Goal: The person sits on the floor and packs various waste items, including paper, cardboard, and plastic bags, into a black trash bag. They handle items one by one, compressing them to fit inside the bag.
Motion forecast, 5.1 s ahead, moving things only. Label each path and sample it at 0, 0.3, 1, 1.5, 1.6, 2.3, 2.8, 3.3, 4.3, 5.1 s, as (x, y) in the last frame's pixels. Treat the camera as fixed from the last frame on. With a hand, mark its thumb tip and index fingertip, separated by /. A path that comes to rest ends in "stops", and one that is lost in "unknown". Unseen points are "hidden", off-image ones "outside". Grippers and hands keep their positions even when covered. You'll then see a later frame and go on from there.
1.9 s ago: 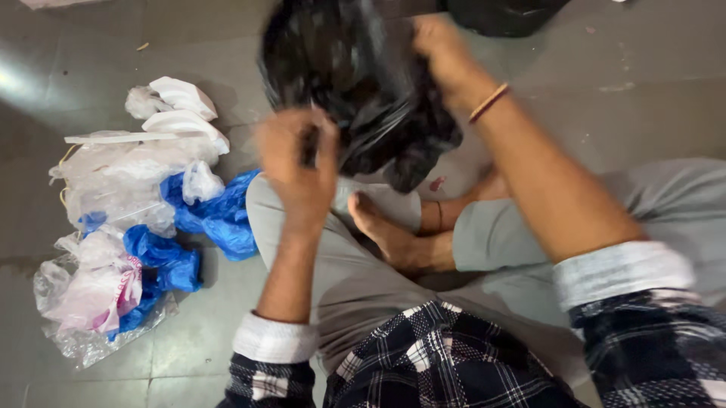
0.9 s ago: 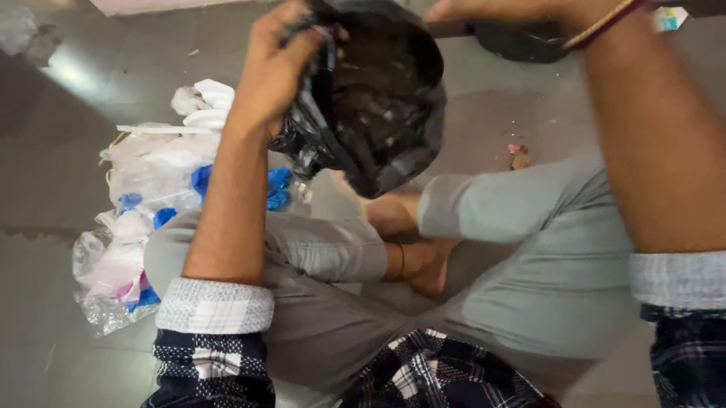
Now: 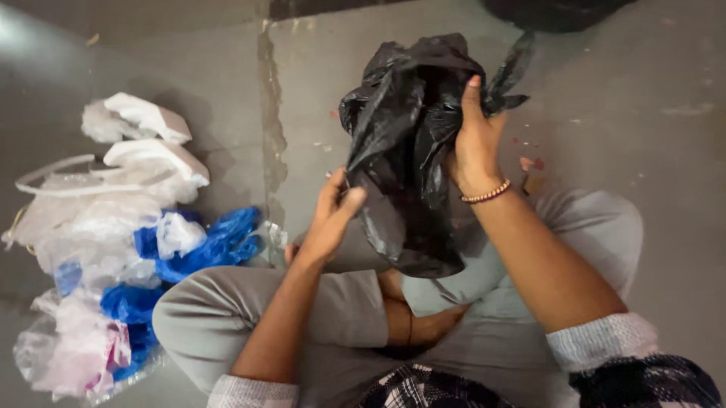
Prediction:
black trash bag: (411, 147) (389, 180) (382, 174) (371, 173) (368, 173) (375, 163) (403, 164) (382, 158) (376, 125) (376, 116)
left hand: (347, 194)/(355, 176) (284, 170)/(300, 168) (256, 211)/(267, 151) (230, 164)/(261, 162) (240, 163)/(270, 161) (246, 163)/(270, 162) (299, 218)/(294, 192) (296, 195)/(279, 146) (304, 201)/(304, 155) (250, 192)/(249, 167)
right hand: (477, 84)/(479, 74) (481, 105)/(487, 83) (530, 83)/(502, 86) (497, 155)/(474, 141) (476, 166)/(472, 146) (475, 162)/(473, 140) (570, 67)/(518, 82) (468, 140)/(475, 75) (449, 163)/(449, 120) (434, 162)/(456, 104)

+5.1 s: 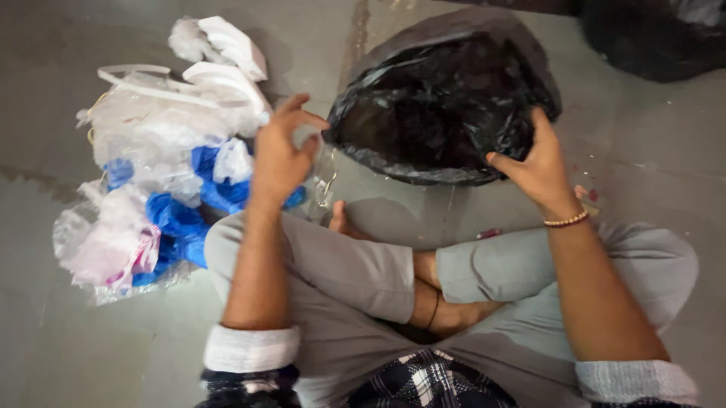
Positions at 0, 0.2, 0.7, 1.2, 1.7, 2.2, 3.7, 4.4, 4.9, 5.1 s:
black trash bag: (442, 100) (438, 98) (419, 107) (428, 103) (440, 94) (445, 113) (442, 129) (447, 129) (449, 125) (452, 125)
small crumpled white plastic: (233, 161) (233, 161) (233, 161) (226, 155) (307, 133) (428, 140) (462, 162) stops
blue plastic bag: (236, 196) (236, 196) (236, 196) (236, 196) (236, 196) (236, 196) (287, 175) (279, 117) (475, 120) (473, 123)
left hand: (310, 143)/(316, 119) (247, 152)/(244, 120) (229, 171)/(244, 148) (248, 167)/(248, 154) (311, 137)/(295, 137) (420, 158)/(420, 128) (283, 188)/(262, 152) (285, 139)/(270, 128) (437, 160)/(421, 115) (438, 158)/(428, 112)
right hand: (488, 156)/(525, 105) (489, 161)/(517, 107) (473, 161)/(495, 109) (484, 151)/(502, 100) (491, 141)/(502, 85) (520, 174)/(509, 112) (513, 166)/(515, 106) (519, 161)/(517, 103) (523, 159)/(520, 106) (526, 160)/(524, 106)

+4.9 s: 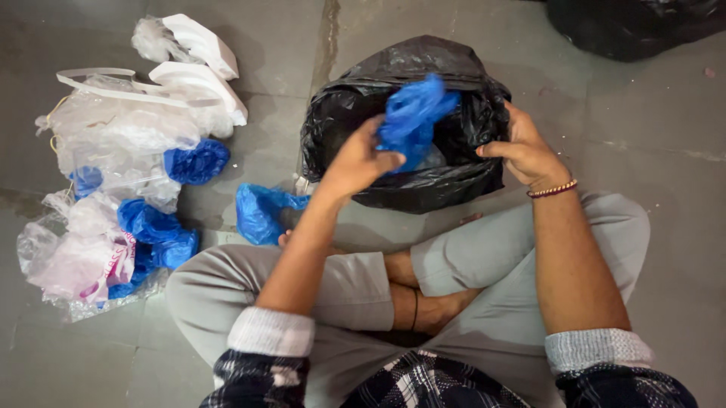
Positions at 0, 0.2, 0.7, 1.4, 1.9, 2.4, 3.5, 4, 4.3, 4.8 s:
black trash bag: (408, 125) (411, 124) (409, 125) (404, 130) (410, 130) (402, 135) (390, 127) (392, 131) (387, 130) (385, 132)
blue plastic bag: (415, 119) (415, 124) (395, 113) stops
light blue plastic bag: (261, 213) (261, 213) (261, 213) (265, 180) (345, 136) (384, 139) (342, 125) stops
dark blue plastic bag: (195, 162) (195, 162) (195, 162) (195, 162) (195, 162) (195, 162) (195, 162) (206, 163) (211, 153) (249, 178)
left hand: (397, 159)/(379, 116) (399, 158)/(386, 113) (256, 181)/(234, 164) (262, 179)/(246, 163) (342, 164)/(350, 135) (428, 177)/(424, 139) (305, 117)/(304, 94) (198, 168)/(187, 166) (220, 168)/(187, 150) (243, 172)/(226, 161)
right hand: (481, 154)/(474, 103) (483, 155)/(477, 103) (479, 153)/(472, 101) (473, 153)/(468, 106) (470, 154)/(465, 104) (463, 163)/(456, 113) (455, 165)/(453, 119) stops

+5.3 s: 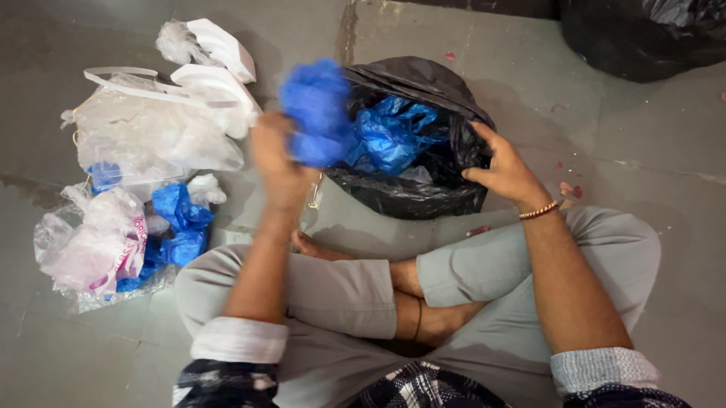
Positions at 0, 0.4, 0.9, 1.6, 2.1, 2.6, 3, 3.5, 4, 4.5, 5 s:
black trash bag: (406, 138) (400, 134) (404, 132) (410, 134) (406, 134) (405, 131) (407, 146) (403, 152) (393, 150) (398, 153) (391, 150)
dark blue plastic bag: (316, 113) (405, 131) (404, 132) (414, 135) stops
translucent white plastic bag: (213, 153) (213, 153) (213, 153) (213, 153) (255, 127) (407, 148) (402, 178) stops
crumpled blue plastic bag: (178, 206) (178, 206) (178, 206) (178, 206) (178, 206) (178, 206) (178, 206) (178, 206) (167, 199) (170, 145) (379, 147)
left hand: (313, 144)/(299, 126) (403, 166)/(418, 144) (411, 163)/(420, 136) (237, 154)/(211, 129) (253, 132)/(245, 126) (382, 175)/(387, 164) (379, 230)/(395, 180) (269, 152)/(254, 128) (196, 190)/(173, 191) (187, 150)/(151, 134) (360, 178)/(370, 165)
right hand: (465, 174)/(470, 124) (467, 179)/(472, 129) (470, 177)/(475, 127) (473, 169)/(472, 122) (471, 169)/(473, 120) (471, 170)/(472, 119) (471, 171)/(472, 121) (467, 169)/(473, 122) (455, 163)/(453, 122) (454, 165)/(454, 123) (456, 167)/(462, 121)

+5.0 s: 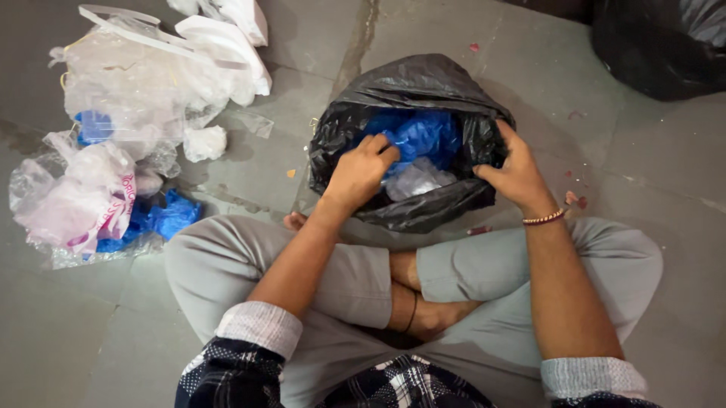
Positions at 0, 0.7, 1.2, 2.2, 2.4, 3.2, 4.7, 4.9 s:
crumpled blue plastic bag: (403, 138) (362, 147) stops
clear plastic bag: hidden hidden (26, 197) (57, 140) (231, 81) (419, 162) (415, 172) (416, 171)
left hand: (377, 169)/(389, 156) (356, 176)/(362, 143) (113, 193)/(12, 175) (60, 140)/outside (223, 106)/(183, 80) (395, 182)/(399, 149) (415, 184)/(418, 123) (416, 182)/(419, 122)
right hand: (476, 168)/(487, 121) (475, 164)/(480, 118) (470, 159)/(472, 114) (472, 156)/(473, 110) (472, 157)/(476, 109) (472, 158)/(475, 112) stops

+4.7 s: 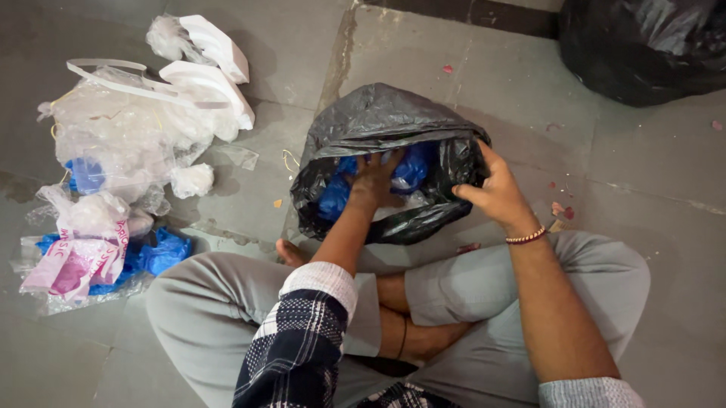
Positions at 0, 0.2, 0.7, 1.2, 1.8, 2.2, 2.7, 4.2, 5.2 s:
clear plastic bag: (399, 202) (400, 201) (361, 206) stops
wadded white plastic bag: (191, 180) (191, 180) (191, 180) (191, 180) (191, 180) (191, 180) hidden (359, 207) (360, 160)
left hand: (402, 209)/(402, 149) (403, 208)/(403, 147) (367, 195)/(373, 158) (330, 173)/(326, 126) (343, 172)/(349, 142) (335, 151)/(326, 131) (230, 174)/(213, 146) (312, 178)/(316, 174) (265, 168)/(262, 145)
right hand: (455, 190)/(458, 142) (455, 189)/(457, 144) (463, 185)/(460, 152) (472, 162)/(481, 136) (396, 222)/(390, 200) (406, 218)/(400, 203) (431, 191)/(426, 175) (401, 202)/(395, 193) (400, 209)/(400, 204)

